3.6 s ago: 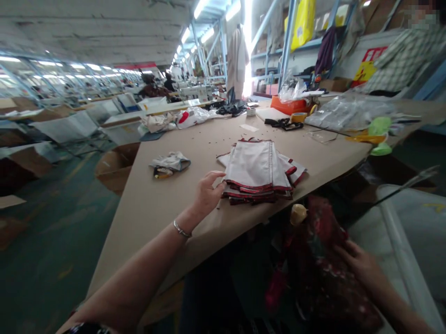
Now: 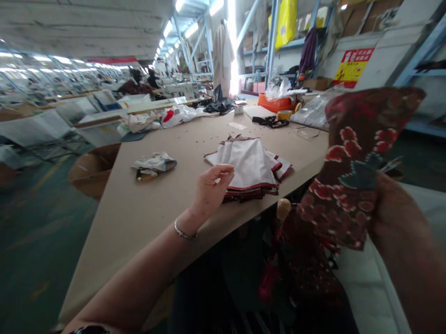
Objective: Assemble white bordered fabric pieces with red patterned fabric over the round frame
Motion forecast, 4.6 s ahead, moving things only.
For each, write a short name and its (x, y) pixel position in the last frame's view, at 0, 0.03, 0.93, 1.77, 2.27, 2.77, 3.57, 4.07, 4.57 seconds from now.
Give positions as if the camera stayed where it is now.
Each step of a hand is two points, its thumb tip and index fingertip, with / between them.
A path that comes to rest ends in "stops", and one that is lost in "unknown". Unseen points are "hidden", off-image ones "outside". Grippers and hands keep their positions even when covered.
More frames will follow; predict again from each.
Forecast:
red floral fabric piece with white lining: (355, 167) (354, 176) (303, 264) hidden hidden hidden hidden hidden hidden
red floral fabric piece with white lining: (249, 164) (249, 164) (246, 167) (318, 289) (285, 221) (292, 208) (299, 197) (306, 242) (321, 255)
red floral fabric piece with white lining: hidden hidden hidden (258, 155) (258, 155) (258, 155) (258, 155) (254, 150) (258, 143)
left hand: (234, 177)/(238, 172) (232, 178)/(235, 174) (230, 190)/(234, 192) (287, 236)/(274, 242) (273, 214)/(272, 221) (277, 209)/(276, 206) (279, 197)/(280, 202) (282, 164)/(285, 160) (273, 153)/(274, 156)
right hand: (350, 173)/(338, 172) (351, 176)/(339, 176) (273, 178)/(265, 166) unknown

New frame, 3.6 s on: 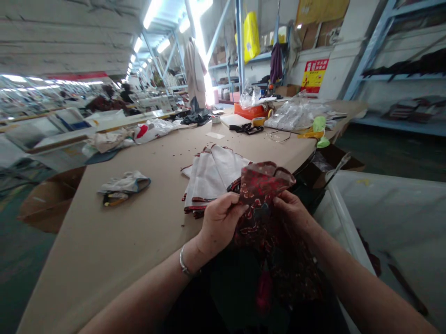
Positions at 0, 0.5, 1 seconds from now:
red floral fabric piece with white lining: (263, 204) (286, 244) (293, 258)
left hand: (247, 207)/(248, 211) (255, 170)/(257, 167) (242, 162)/(244, 164)
right hand: (273, 200)/(271, 201) (296, 220)/(300, 220) (263, 189)/(263, 177)

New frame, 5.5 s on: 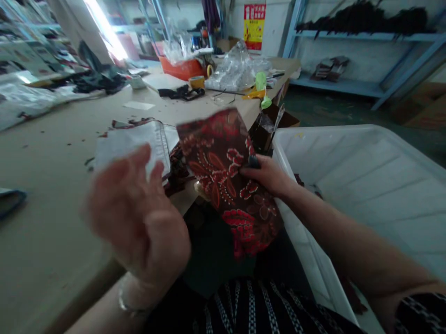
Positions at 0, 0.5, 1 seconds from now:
right hand: (238, 176)/(235, 172) (247, 200)/(261, 183) (241, 205)/(244, 198)

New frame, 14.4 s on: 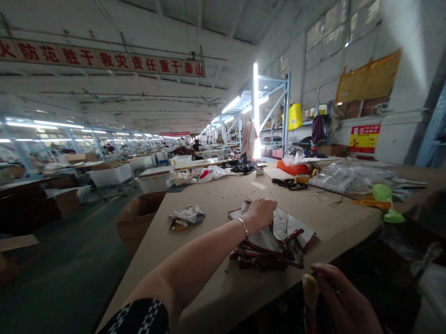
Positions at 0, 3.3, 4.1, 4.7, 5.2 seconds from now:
red floral fabric piece with white lining: (268, 232) (299, 314) outside outside outside
left hand: (271, 213)/(275, 215) (278, 293)/(278, 294) (286, 218)/(283, 214) (284, 220)/(283, 218) unknown
right hand: (318, 284)/(312, 273) (327, 323)/(322, 318) (367, 317)/(372, 323) (338, 293)/(336, 287) (322, 291)/(317, 284)

